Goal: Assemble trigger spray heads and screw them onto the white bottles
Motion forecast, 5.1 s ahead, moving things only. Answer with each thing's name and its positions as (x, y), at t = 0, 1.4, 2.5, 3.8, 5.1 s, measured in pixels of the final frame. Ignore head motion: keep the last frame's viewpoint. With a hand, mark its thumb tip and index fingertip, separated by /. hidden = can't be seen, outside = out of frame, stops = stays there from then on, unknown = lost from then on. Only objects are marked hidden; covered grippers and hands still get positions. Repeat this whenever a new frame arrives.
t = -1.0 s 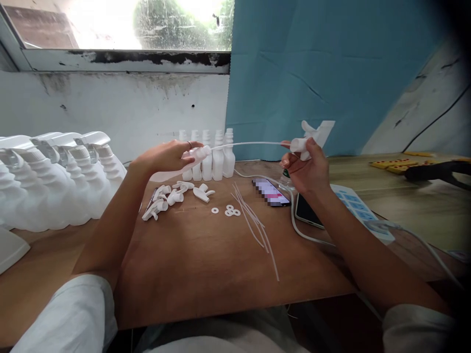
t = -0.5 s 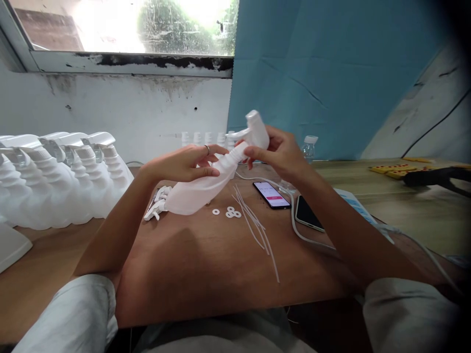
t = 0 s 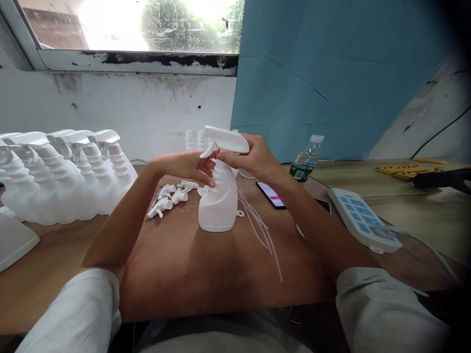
white trigger spray head with tube: (226, 141) (212, 144) (213, 148) (210, 148) hidden
left hand: (271, 184)/(273, 173) (265, 145)/(263, 140) (264, 148)/(255, 145) (261, 151)/(248, 144) unknown
right hand: (273, 156)/(282, 154) (266, 162)/(262, 157) (262, 165)/(261, 161) (263, 161)/(260, 160) (283, 201)/(272, 184)

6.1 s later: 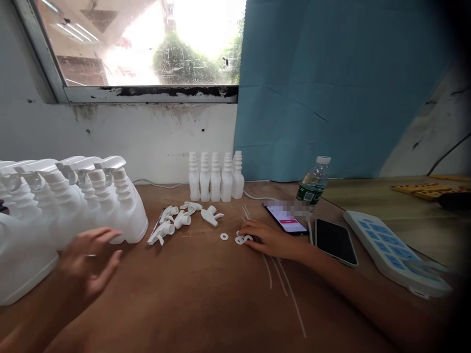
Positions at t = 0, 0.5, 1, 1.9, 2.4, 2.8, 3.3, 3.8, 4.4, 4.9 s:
white trigger spray head: (162, 232) (172, 230) (224, 246) (224, 275) (219, 278) (218, 278) (217, 275) (217, 271) stops
thin translucent dip tube: (283, 271) (283, 271) (283, 271) (283, 271) (283, 271) (283, 271) (283, 271) (283, 271) (286, 278) (301, 258)
small white ring washer: (248, 239) (242, 234) (238, 235) (226, 266) (221, 273) hidden hidden hidden hidden hidden
right hand: (302, 239)/(293, 235) (299, 237)/(293, 235) (295, 238)/(291, 239) (294, 273)/(283, 273) (290, 282)/(284, 277) (287, 288)/(281, 273) (288, 284)/(280, 275) (310, 222)/(312, 228) (322, 232)/(315, 225) (322, 222)/(318, 222)

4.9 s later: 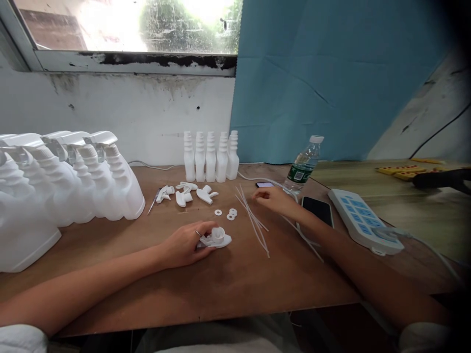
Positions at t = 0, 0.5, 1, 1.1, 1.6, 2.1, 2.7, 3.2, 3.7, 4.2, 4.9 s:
thin translucent dip tube: (293, 226) (271, 184) (232, 180) (231, 180) (238, 185) (224, 185) (219, 185) (217, 186) (214, 189) (212, 192) (211, 193)
right hand: (315, 199)/(310, 198) (298, 193)/(293, 194) (274, 220)/(280, 225) (273, 221)/(280, 227) (279, 219)/(283, 228) (273, 224)/(281, 229) (272, 226)/(284, 233) (272, 236)/(278, 234) (273, 241)/(277, 234) (273, 240)/(277, 233) (273, 237)/(278, 231)

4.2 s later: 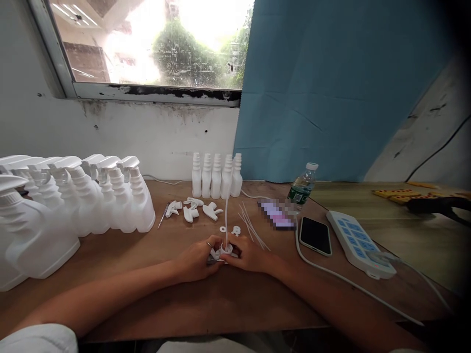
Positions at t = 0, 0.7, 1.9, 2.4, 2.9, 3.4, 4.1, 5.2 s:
white trigger spray head: (223, 254) (223, 258) (223, 261) (226, 262) (225, 257) (278, 142) (378, 104) (226, 174)
white plastic bottle: (197, 176) (197, 176) (197, 176) (197, 176) (197, 176) (197, 176) (185, 181) (221, 228)
thin translucent dip tube: (227, 209) (226, 210) (226, 213) (232, 214) (217, 221) (254, 164) (275, 130) hidden
left hand: (277, 262)/(278, 247) (277, 261)/(278, 246) (274, 262)/(276, 249) (275, 263)/(276, 250) (281, 255)/(278, 240) (255, 160)/(248, 154) (259, 171)/(260, 166) (275, 211)/(271, 205)
right hand: (279, 256)/(282, 250) (278, 253)/(283, 248) (283, 242)/(282, 245) (281, 242)/(286, 247) (291, 246)/(274, 247) (322, 157)/(323, 144) (409, 126)/(395, 113) (280, 181)/(279, 180)

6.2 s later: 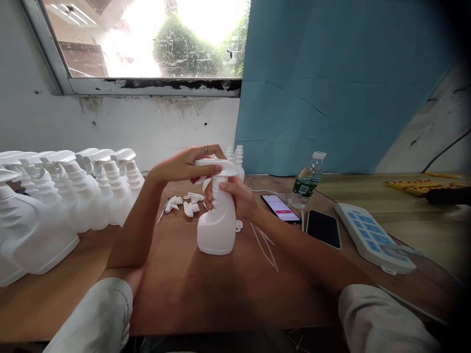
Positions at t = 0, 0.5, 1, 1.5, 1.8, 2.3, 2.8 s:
left hand: (279, 168)/(279, 166) (279, 170)/(279, 167) (271, 167)/(272, 169) (272, 171)/(259, 173) (271, 169)/(255, 170) (274, 169)/(258, 172) (261, 151)/(258, 160)
right hand: (273, 185)/(269, 187) (274, 184)/(267, 183) (283, 183)/(270, 182) (280, 186)/(272, 190) (281, 184)/(269, 184) (270, 188)/(263, 187) (267, 195)/(261, 193)

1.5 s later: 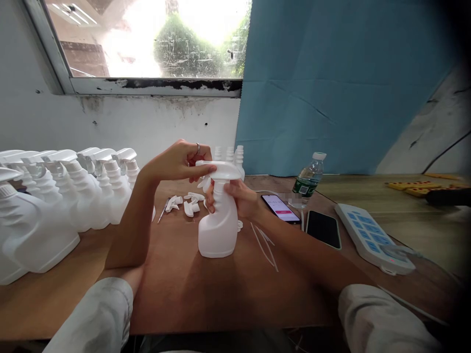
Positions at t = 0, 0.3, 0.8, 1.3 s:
left hand: (272, 171)/(260, 173) (272, 169)/(256, 170) (274, 169)/(259, 172) (262, 150)/(259, 160)
right hand: (281, 185)/(272, 189) (281, 183)/(270, 184) (271, 187)/(263, 187) (268, 194)/(261, 192)

